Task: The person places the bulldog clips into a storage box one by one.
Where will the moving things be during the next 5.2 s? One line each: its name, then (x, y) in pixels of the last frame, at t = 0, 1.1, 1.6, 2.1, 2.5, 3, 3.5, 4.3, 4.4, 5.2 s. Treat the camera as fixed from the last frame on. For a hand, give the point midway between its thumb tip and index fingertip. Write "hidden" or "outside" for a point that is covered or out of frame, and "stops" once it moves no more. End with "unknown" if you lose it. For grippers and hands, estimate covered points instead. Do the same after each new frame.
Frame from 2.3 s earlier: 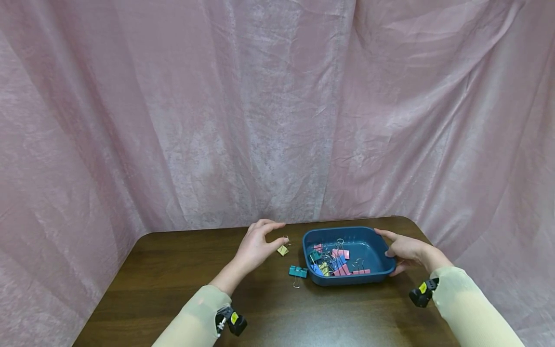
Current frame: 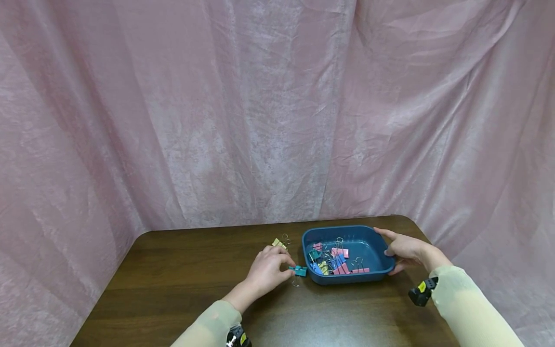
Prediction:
teal bulldog clip: (298, 271) (299, 271) (298, 271) (293, 272) (290, 276) (289, 275) (287, 273) (285, 269) (285, 268) (286, 260)
left hand: (292, 269) (292, 269) (291, 269) (287, 265) (286, 265) (285, 265) (283, 263) (281, 258) (280, 257) (280, 250)

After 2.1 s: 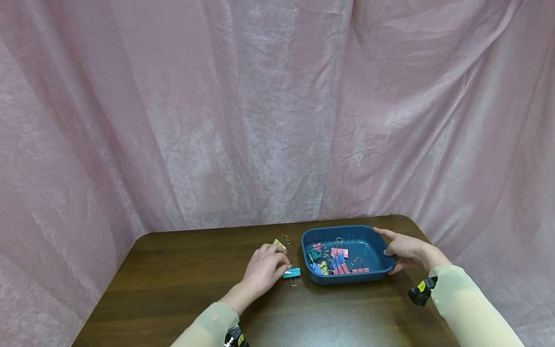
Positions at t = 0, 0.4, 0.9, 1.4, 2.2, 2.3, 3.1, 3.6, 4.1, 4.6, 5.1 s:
teal bulldog clip: (292, 273) (289, 276) (289, 275) (287, 274) (285, 269) (284, 268) (285, 260) (289, 253) (297, 249) (303, 247) hidden
left hand: (286, 265) (286, 265) (285, 265) (283, 263) (280, 258) (280, 257) (279, 250) (283, 243) (291, 239) (298, 236) unknown

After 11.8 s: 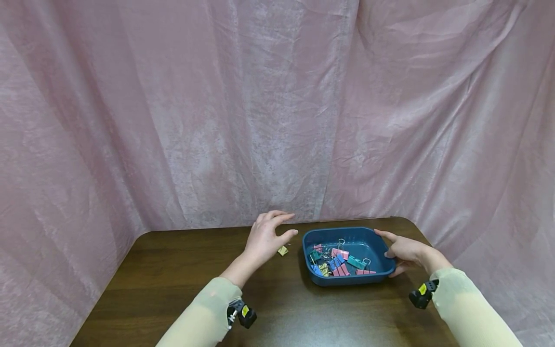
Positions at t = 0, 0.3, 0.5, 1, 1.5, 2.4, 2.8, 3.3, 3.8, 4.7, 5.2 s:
left hand: (293, 223) (290, 223) (287, 223) (282, 223) (278, 225) (274, 229) (277, 233) (280, 236) (280, 238) (282, 243) (280, 246)

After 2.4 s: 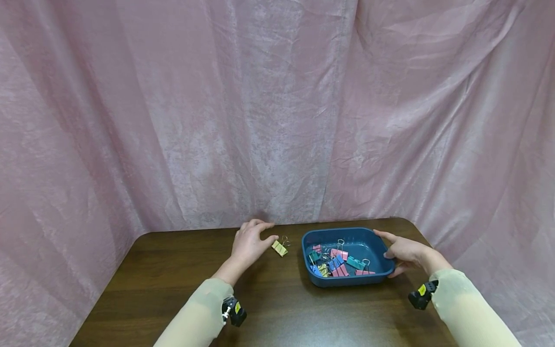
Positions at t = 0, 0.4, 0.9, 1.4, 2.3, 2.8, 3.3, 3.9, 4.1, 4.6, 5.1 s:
left hand: (274, 230) (276, 234) (279, 236) (279, 239) (281, 243) (280, 247) (278, 250) (280, 244) (281, 245) (275, 248) (270, 249)

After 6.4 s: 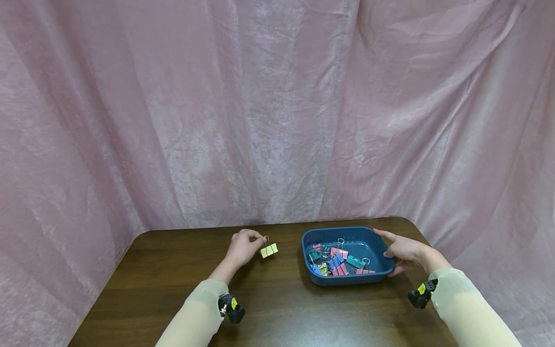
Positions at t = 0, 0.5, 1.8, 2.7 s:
yellow bulldog clip: (269, 251) (269, 245) (275, 237) hidden
left hand: (263, 240) (262, 235) (269, 226) unknown

